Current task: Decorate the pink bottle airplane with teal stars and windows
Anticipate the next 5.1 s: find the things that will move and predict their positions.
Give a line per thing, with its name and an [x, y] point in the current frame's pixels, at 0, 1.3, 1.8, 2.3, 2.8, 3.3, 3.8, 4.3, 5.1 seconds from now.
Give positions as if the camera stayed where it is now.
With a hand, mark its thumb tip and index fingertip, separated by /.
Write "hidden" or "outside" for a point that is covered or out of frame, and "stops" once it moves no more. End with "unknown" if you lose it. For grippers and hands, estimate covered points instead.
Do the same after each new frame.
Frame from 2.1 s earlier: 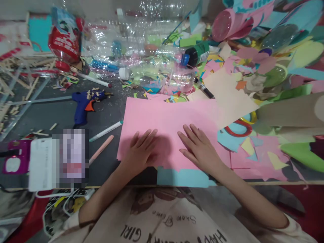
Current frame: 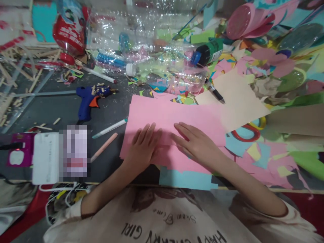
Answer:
large pink paper sheet: [176, 124] [176, 124] [176, 124] [177, 125] [175, 125] [174, 124] [175, 124] [175, 125] [199, 116]
left hand: [158, 147]/[161, 130] [155, 141]/[158, 125] [157, 140]/[157, 124] [157, 141]/[157, 123] [156, 141]/[157, 124] [162, 155]/[167, 149] [133, 157]/[140, 143] [130, 156]/[134, 141] [166, 148]/[168, 132]
right hand: [178, 142]/[168, 134] [175, 144]/[170, 131] [176, 142]/[171, 132] [168, 153]/[160, 147] [213, 164]/[203, 152] [191, 161]/[181, 148] [213, 166]/[210, 149] [222, 155]/[219, 143] [218, 154]/[213, 160]

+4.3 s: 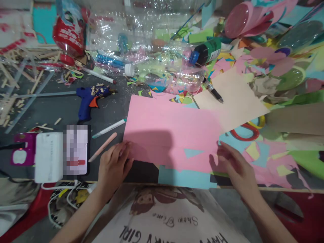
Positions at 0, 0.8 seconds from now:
large pink paper sheet: [174, 125] [197, 115]
left hand: [130, 155]/[133, 140] [163, 148]/[167, 131]
right hand: [220, 155]/[218, 142] [216, 153]/[212, 160]

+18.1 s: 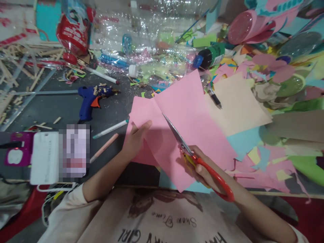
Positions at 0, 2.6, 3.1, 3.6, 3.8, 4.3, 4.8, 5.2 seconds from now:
large pink paper sheet: [188, 128] [191, 133] [192, 133] [198, 135] [198, 135] [197, 136] [195, 144] [199, 138]
pink paper strip: hidden hidden hidden [167, 149] [170, 152] [171, 156] [170, 168] [170, 168]
red and yellow scissors: [192, 157] hidden [188, 147] [247, 133] [242, 127] stops
left hand: [152, 122]/[145, 131] [155, 125]/[153, 129] [155, 125]/[153, 130] [148, 119]/[135, 97] [160, 129]/[165, 128] [163, 130]/[161, 113] [156, 122]/[158, 115] [157, 125]/[161, 119]

